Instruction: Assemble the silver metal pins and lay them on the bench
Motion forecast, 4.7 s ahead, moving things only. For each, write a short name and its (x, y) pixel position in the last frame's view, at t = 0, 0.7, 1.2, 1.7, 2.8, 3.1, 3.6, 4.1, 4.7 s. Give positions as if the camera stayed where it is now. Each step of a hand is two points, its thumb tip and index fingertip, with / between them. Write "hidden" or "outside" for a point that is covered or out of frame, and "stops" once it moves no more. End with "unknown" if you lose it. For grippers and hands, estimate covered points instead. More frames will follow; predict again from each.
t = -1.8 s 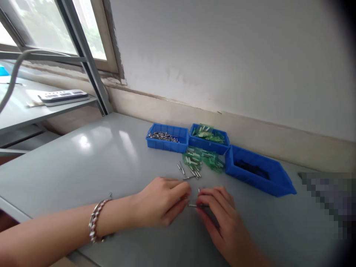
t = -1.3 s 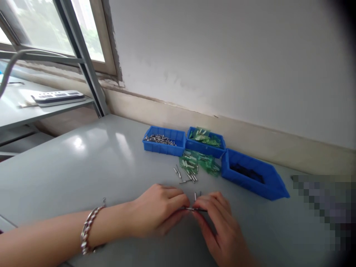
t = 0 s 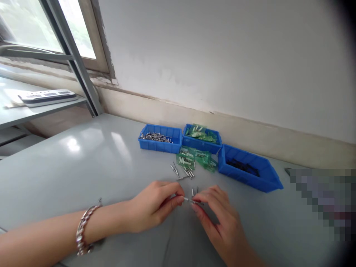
silver metal pin: (189, 200) (187, 200) (185, 199) (186, 198) (139, 128) (140, 128) (140, 127) hidden hidden
left hand: (182, 198)/(180, 206) (181, 201)/(182, 204) (179, 202)/(182, 202) (182, 200)/(182, 200) (140, 128)/(140, 129) (140, 128)/(141, 128) (139, 128)/(141, 128) (137, 125)/(136, 124) (160, 162)/(156, 167)
right hand: (195, 203)/(193, 204) (196, 205)/(193, 205) (197, 203)/(193, 204) (198, 203)/(194, 205) (197, 205)/(193, 195) (195, 205)/(192, 195) (195, 205)/(191, 194) (204, 198)/(200, 194) (198, 202)/(199, 208)

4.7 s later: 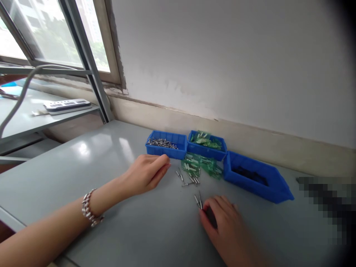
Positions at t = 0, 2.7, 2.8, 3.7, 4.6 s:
silver metal pin: (201, 200) (187, 200) (186, 200) (189, 213) (191, 213)
left hand: (167, 167)/(163, 172) (186, 200)/(188, 201) (187, 202)/(188, 203) (189, 216)/(190, 214) (191, 213)/(192, 212)

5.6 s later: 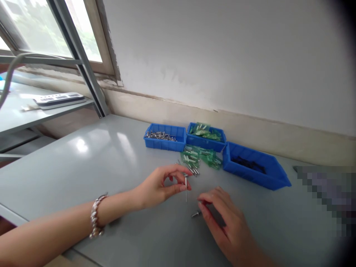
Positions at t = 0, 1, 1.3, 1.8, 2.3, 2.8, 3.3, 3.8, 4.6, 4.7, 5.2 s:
silver metal pin: (186, 185) (179, 169) (146, 124) (147, 124) hidden hidden hidden hidden hidden hidden hidden
silver metal pin: (196, 214) (196, 214) (196, 214) (196, 214) (196, 214) (199, 209) (195, 204) (197, 194) (193, 194) (186, 191) (145, 125)
left hand: (187, 187)/(192, 175) (177, 167)/(179, 165) (149, 124)/(148, 119) (148, 126)/(148, 119) (146, 125)/(141, 129) (173, 166)/(173, 171) (193, 206)/(190, 206) (190, 192)/(186, 200) (186, 196)/(187, 198) (183, 193)/(185, 194) (145, 125)/(145, 125)
right hand: (204, 205)/(198, 205) (204, 206)/(197, 205) (203, 205)/(197, 204) (202, 207)/(197, 205) (205, 203)/(201, 202) (202, 206)/(197, 211) (205, 203)/(199, 204) (205, 202)/(203, 192) (206, 201)/(201, 193) stops

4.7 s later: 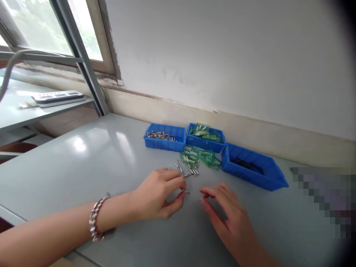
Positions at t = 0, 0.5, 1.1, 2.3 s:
silver metal pin: (186, 191) (145, 125) (145, 125) hidden
left hand: (183, 193)/(184, 194) (145, 125)/(145, 125) (145, 126)/(147, 126) (155, 140)/(153, 145)

